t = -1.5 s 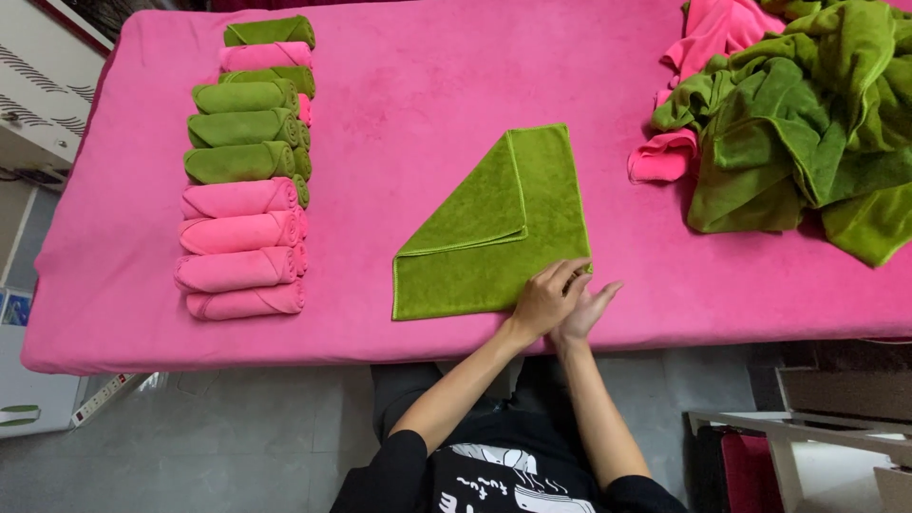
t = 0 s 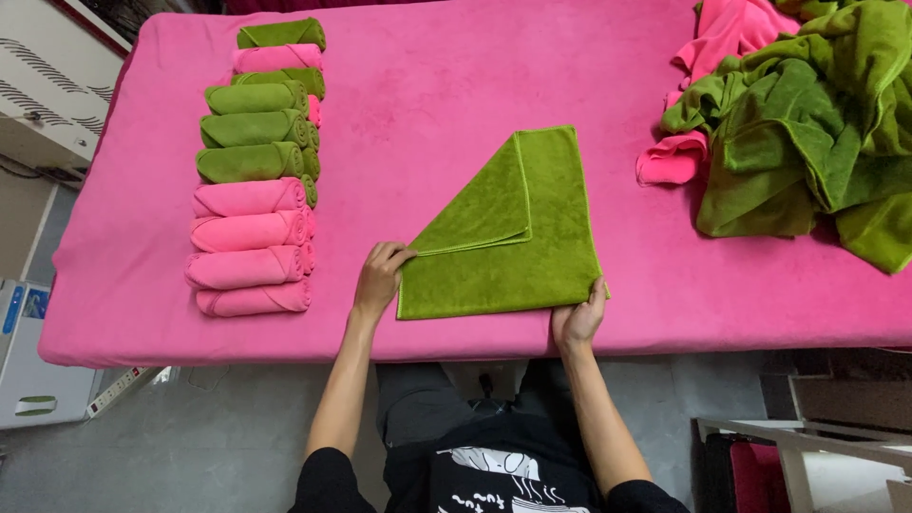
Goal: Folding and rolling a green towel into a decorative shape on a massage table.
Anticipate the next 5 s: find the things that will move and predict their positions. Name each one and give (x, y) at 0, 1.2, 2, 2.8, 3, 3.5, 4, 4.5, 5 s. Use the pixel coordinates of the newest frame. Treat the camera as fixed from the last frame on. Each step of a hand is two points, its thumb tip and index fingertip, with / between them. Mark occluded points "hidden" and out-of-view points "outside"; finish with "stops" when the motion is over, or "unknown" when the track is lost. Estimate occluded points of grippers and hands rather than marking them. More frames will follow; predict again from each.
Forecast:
green towel: (513, 237) (522, 236) (517, 228) (515, 222) (513, 226) (509, 225) (510, 224) (509, 221) (504, 216)
left hand: (398, 261)/(416, 254) (592, 208)/(587, 184) (571, 215)/(582, 191) (520, 249)/(532, 230) (541, 230)/(552, 215) (584, 176)/(585, 163) (583, 186)/(575, 161) (561, 213)/(552, 184) (522, 249)/(520, 224)
right hand: (605, 276)/(588, 257) (585, 260)/(569, 245) (597, 240)/(609, 228) (586, 238)/(605, 224) (580, 245)/(599, 229) (577, 249)/(591, 230) (580, 236)/(603, 218) (576, 225)/(599, 207) (567, 223)/(595, 207)

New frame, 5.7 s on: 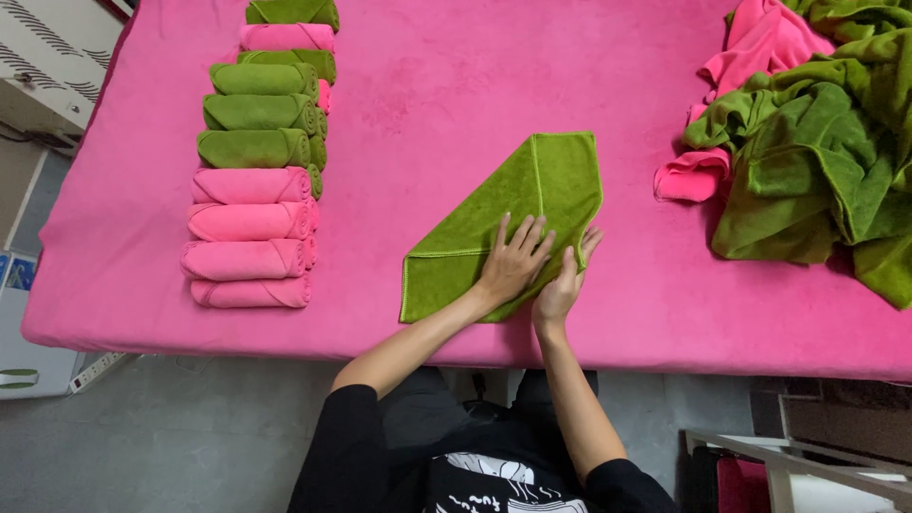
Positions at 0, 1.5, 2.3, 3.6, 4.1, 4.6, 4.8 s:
left hand: (551, 254)/(554, 232) (597, 195)/(596, 156) (489, 318)/(478, 278) (477, 204)/(482, 199) stops
right hand: (573, 250)/(603, 231) (560, 221)/(590, 199) (530, 209)/(566, 197) (653, 300)/(672, 281) unknown

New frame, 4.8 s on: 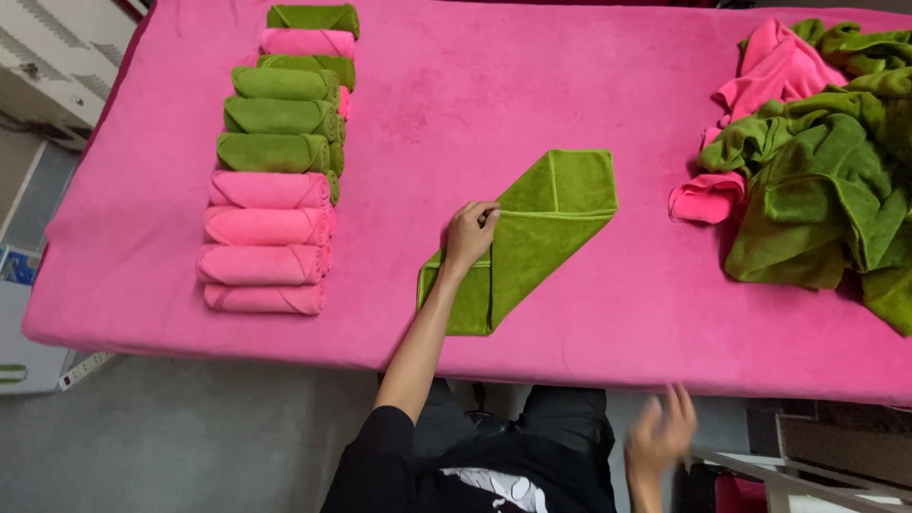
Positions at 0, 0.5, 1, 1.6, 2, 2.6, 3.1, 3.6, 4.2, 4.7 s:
right hand: (655, 404)/(672, 390) (576, 232)/(589, 209) (580, 230)/(599, 209) (560, 237)/(569, 212) (546, 247)/(555, 221) (560, 233)/(578, 209) (503, 278)/(502, 250) (488, 317)/(496, 267) (488, 338)/(481, 303) (493, 338)/(485, 311)

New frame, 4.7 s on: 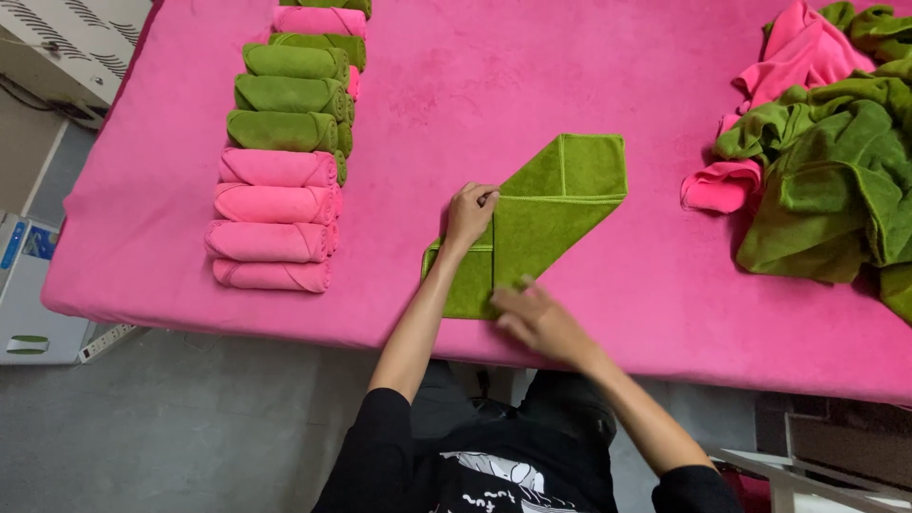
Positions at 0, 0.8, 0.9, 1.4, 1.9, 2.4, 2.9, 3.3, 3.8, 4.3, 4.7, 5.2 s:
green towel: (524, 225) (525, 226) (524, 226) (522, 222) (522, 222) (522, 222) (522, 220) (522, 222) (522, 218) (467, 198) (527, 225) (533, 213)
left hand: (496, 198)/(499, 190) (495, 199)/(499, 192) (494, 198)/(497, 191) (512, 288)/(510, 261) (510, 326)/(512, 291) (507, 318)/(510, 288) (493, 298)/(497, 288) (480, 308)/(485, 305) (452, 288)/(460, 280) (473, 95)/(479, 97) (574, 125)/(575, 124) (499, 268)/(470, 241)
right hand: (498, 319)/(490, 292) (574, 228)/(580, 200) (553, 244)/(553, 214) (542, 256)/(538, 221) (550, 265)/(537, 225) (550, 265)/(537, 225) (551, 258)/(534, 220) (559, 241)/(544, 221) (541, 247)/(531, 231) (513, 226)/(507, 223) (552, 215)/(562, 204) (555, 275)/(580, 241)

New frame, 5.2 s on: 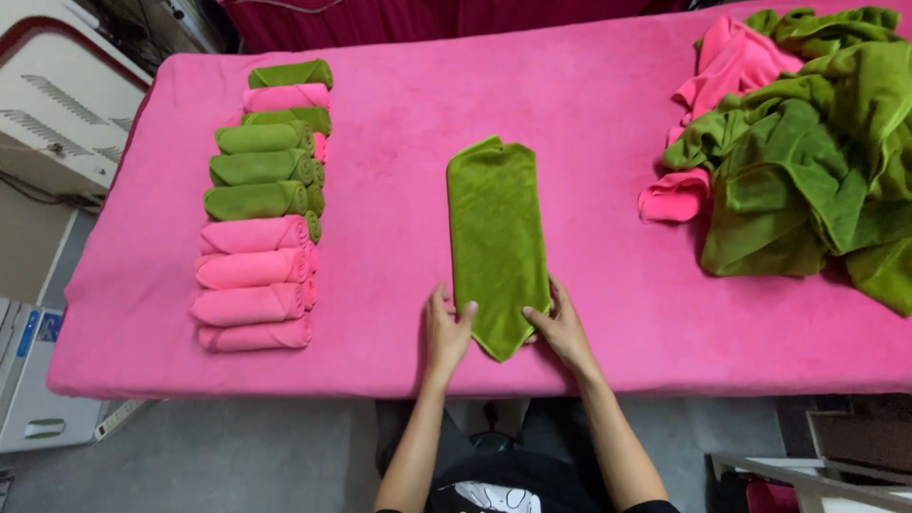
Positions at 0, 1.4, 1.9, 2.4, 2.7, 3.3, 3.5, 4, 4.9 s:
left hand: (471, 305)/(442, 282) (484, 116)/(482, 116) (480, 148)/(480, 132) (495, 130)/(489, 125) (438, 181)/(442, 175) (458, 240)/(461, 233) (454, 235)/(457, 220) (455, 231)/(458, 222) (482, 139)/(485, 125)
right hand: (525, 305)/(547, 269) (535, 148)/(537, 140) (507, 164)/(518, 148) (526, 168)/(540, 155) (520, 170)/(519, 163) (519, 199)/(526, 184) (519, 201)/(525, 187) (504, 214)/(520, 193) (498, 199)/(510, 175)

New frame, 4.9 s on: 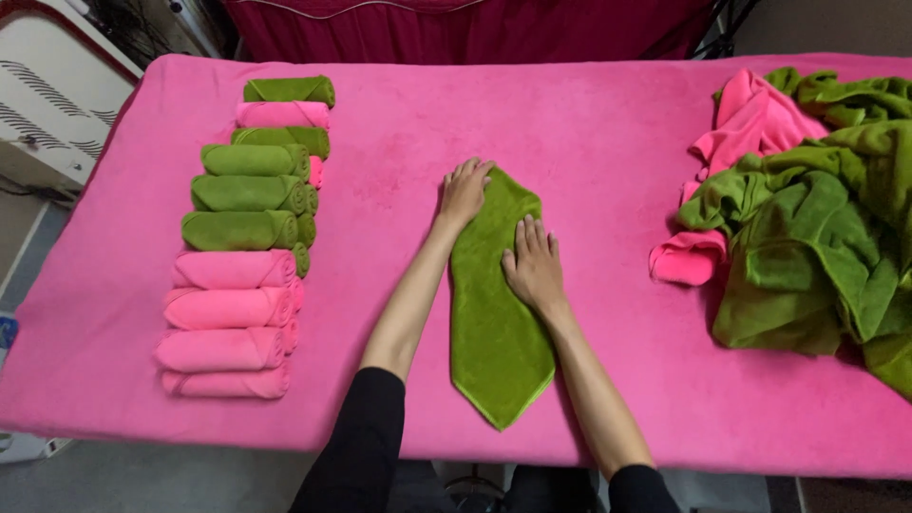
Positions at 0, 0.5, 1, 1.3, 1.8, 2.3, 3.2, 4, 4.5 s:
left hand: (490, 179)/(494, 165) (492, 175)/(488, 154) (485, 238)/(466, 209) (466, 202)/(464, 188) (482, 197)/(466, 183) (495, 169)/(494, 152) (458, 201)/(457, 189) (471, 205)/(458, 199) (471, 217)/(468, 200)
right hand: (504, 249)/(518, 222) (502, 249)/(519, 221) (508, 222)/(519, 200) (504, 221)/(512, 195) (493, 217)/(508, 192) (489, 214)/(513, 188) (478, 200)/(481, 171) (479, 195)/(479, 166) (479, 192)/(480, 168)

